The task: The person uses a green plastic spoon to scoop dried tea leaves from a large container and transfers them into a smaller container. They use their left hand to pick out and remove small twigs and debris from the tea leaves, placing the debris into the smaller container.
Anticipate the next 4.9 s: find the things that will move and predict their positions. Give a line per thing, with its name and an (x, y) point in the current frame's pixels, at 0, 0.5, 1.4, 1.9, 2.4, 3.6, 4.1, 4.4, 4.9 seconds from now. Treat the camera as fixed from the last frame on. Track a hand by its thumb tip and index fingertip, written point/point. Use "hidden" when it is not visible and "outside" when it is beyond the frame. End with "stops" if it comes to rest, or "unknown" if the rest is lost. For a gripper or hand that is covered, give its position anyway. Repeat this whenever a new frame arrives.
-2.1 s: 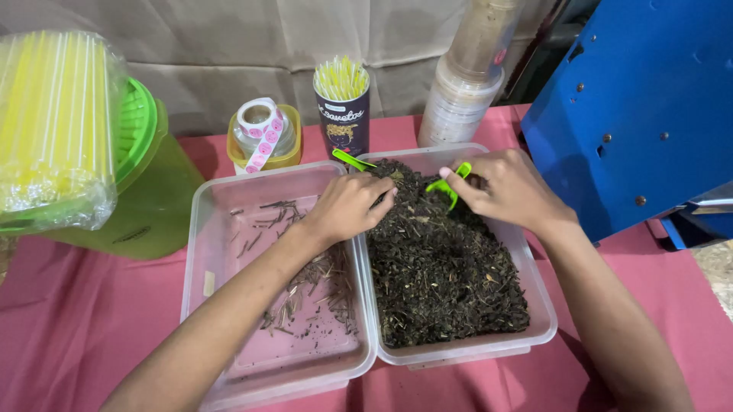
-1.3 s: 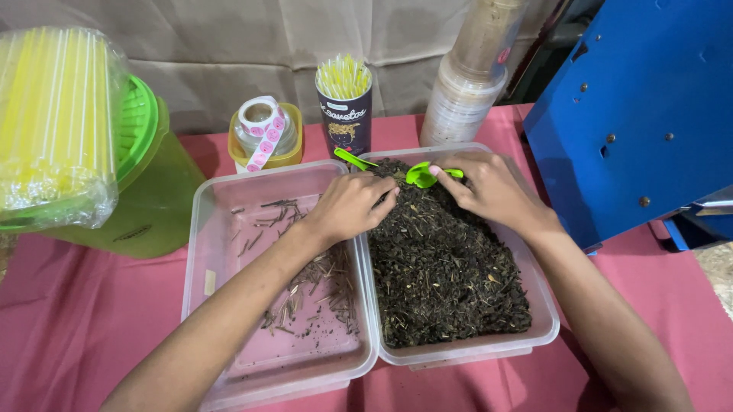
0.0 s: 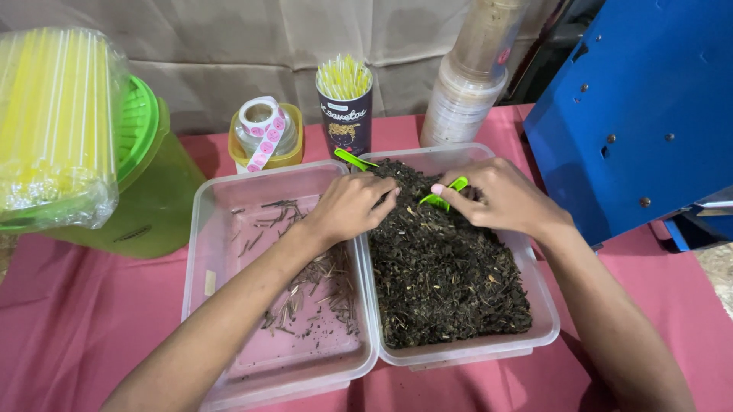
green plastic spoon: (442, 195) (442, 177) (441, 185) (451, 170) (451, 181) (435, 172) (441, 170) (442, 171) (434, 172)
left hand: (394, 194)/(388, 198) (394, 195)/(389, 197) (394, 194)/(389, 198) (394, 195)/(391, 195) (391, 196)/(392, 195) (392, 192)/(398, 186) (397, 194)/(406, 173) (403, 200)/(411, 185) (394, 189)/(400, 183)
right hand: (439, 192)/(440, 202) (446, 172)/(446, 171) (438, 188)/(438, 187) (456, 164)/(457, 161) (451, 171)/(458, 187) (448, 159)/(446, 174) (455, 149)/(451, 168) (452, 150)/(448, 169) (441, 165)/(436, 164)

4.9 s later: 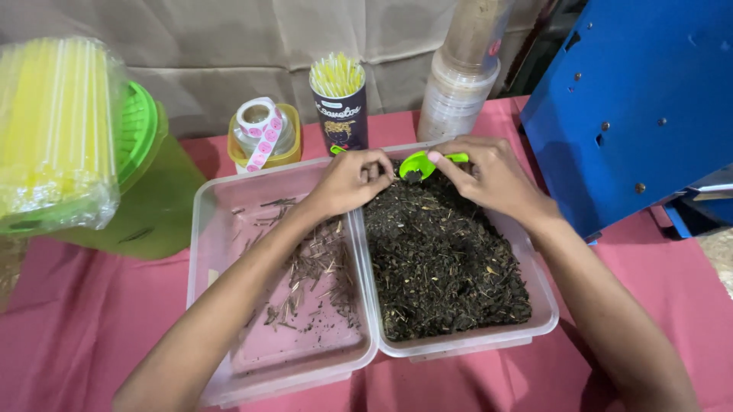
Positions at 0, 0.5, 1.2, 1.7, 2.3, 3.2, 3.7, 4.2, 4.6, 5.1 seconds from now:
green plastic spoon: (425, 164) (389, 184) (380, 204) (437, 167) (471, 155) (433, 151) (432, 167) (424, 168) (426, 165) (429, 161)
left hand: (388, 182)/(394, 177) (358, 207)/(362, 200) (346, 224)/(347, 217) (392, 190)/(391, 186) (395, 184)/(399, 182) (397, 183)/(399, 181) (393, 181)/(394, 181) (393, 188)/(395, 178) (394, 187)/(391, 181) (391, 182)/(389, 177)
right hand: (431, 156)/(426, 155) (391, 158)/(399, 179) (372, 178)/(392, 190) (425, 147)/(448, 158) (466, 133)/(483, 141) (434, 133)/(446, 149) (437, 141)/(452, 159) (429, 148)/(430, 164) (431, 146)/(431, 162) (437, 139)/(438, 157)

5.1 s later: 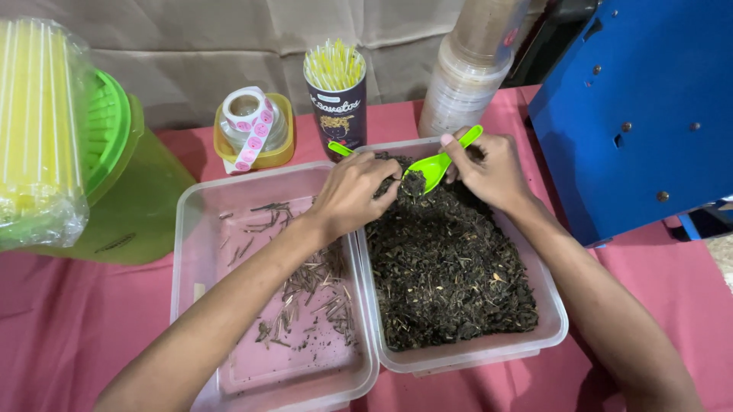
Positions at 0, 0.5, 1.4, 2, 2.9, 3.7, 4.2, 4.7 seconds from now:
green plastic spoon: (438, 164) (443, 157) (428, 163) (357, 207) (356, 187) (468, 181) (454, 178) (487, 249)
left hand: (395, 185)/(393, 180) (398, 187)/(394, 183) (399, 182)/(395, 183) (349, 223)/(327, 222) (329, 208)/(316, 213) (395, 197)/(390, 202) (398, 195)/(380, 212) (399, 198)/(379, 211)
right hand: (447, 140)/(447, 160) (452, 135)/(454, 158) (431, 160)/(433, 163) (350, 186)/(358, 195) (354, 166)/(362, 179) (447, 164)/(471, 162) (435, 185)/(446, 187) (471, 274)/(498, 269)

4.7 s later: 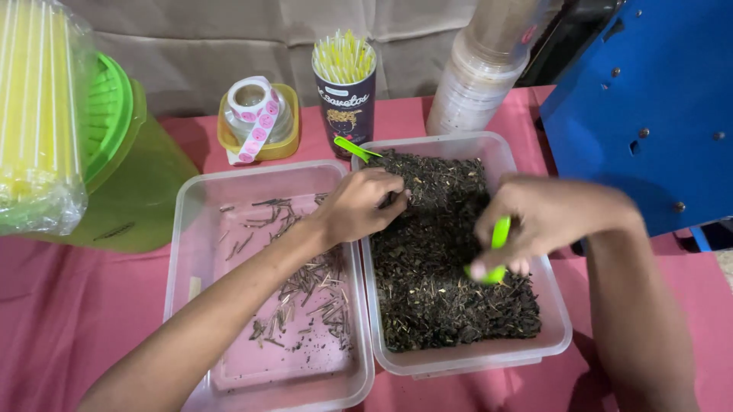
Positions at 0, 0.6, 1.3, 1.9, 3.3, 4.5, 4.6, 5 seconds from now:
green plastic spoon: (496, 254) (447, 329) (470, 235) (496, 193) (433, 225) (458, 188) stops
left hand: (406, 197)/(385, 209) (403, 198)/(382, 207) (406, 196)/(386, 207) (401, 197)/(407, 189) (397, 190)/(412, 185) (408, 200)/(416, 200) stops
right hand: (478, 279)/(506, 275) (461, 345)/(459, 322) (470, 240)/(486, 245) (517, 206)/(507, 200) (444, 238)/(428, 237) (479, 205)/(461, 179) stops

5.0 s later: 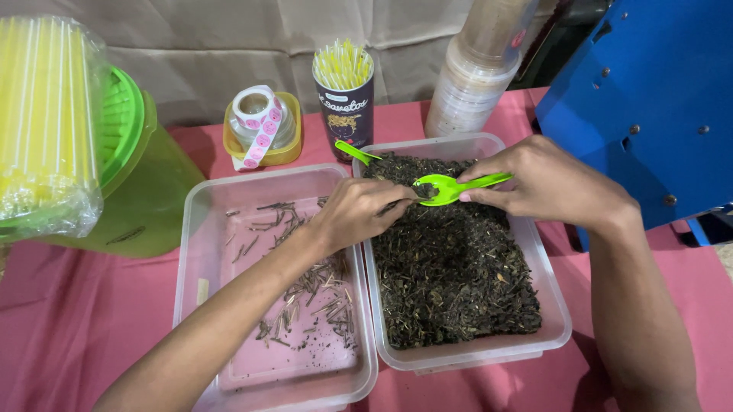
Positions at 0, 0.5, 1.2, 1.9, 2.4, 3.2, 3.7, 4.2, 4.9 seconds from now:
green plastic spoon: (452, 187) (468, 170) (458, 176) (371, 241) (434, 175) (512, 299) (494, 257) (479, 189) (515, 245)
left hand: (406, 202)/(414, 199) (412, 201)/(409, 196) (408, 202)/(407, 201) (334, 270)/(323, 262) (384, 219)/(372, 223) (409, 199)/(410, 198) (409, 203)/(410, 202) (411, 201)/(406, 207) (405, 202)/(416, 197)
right hand: (469, 204)/(454, 179) (490, 173)/(483, 159) (458, 168)/(454, 165) (371, 218)/(366, 229) (432, 157)/(437, 158) (497, 309)/(522, 299) (480, 258)/(491, 261) (482, 168)/(480, 172) (498, 222)/(515, 230)

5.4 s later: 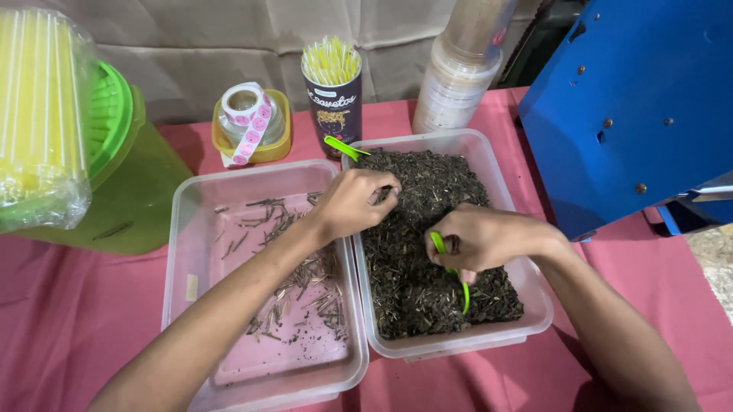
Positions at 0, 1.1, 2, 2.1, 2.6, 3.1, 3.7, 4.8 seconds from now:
green plastic spoon: (455, 275) (448, 155) (446, 169) (451, 167) (470, 164) (454, 159) (455, 169) (442, 175)
left hand: (396, 192)/(394, 196) (390, 198)/(399, 190) (396, 193)/(397, 194) (396, 191)/(397, 193) (394, 194)/(395, 196) (391, 195)/(393, 200) (398, 198)/(398, 193) (407, 204)/(409, 191)
right hand: (432, 262)/(447, 268) (456, 155)/(452, 147) (438, 173)/(442, 171) (443, 173)/(438, 164) (491, 144)/(488, 135) (445, 160)/(447, 158) (455, 153)/(450, 150) (426, 198)/(427, 166)

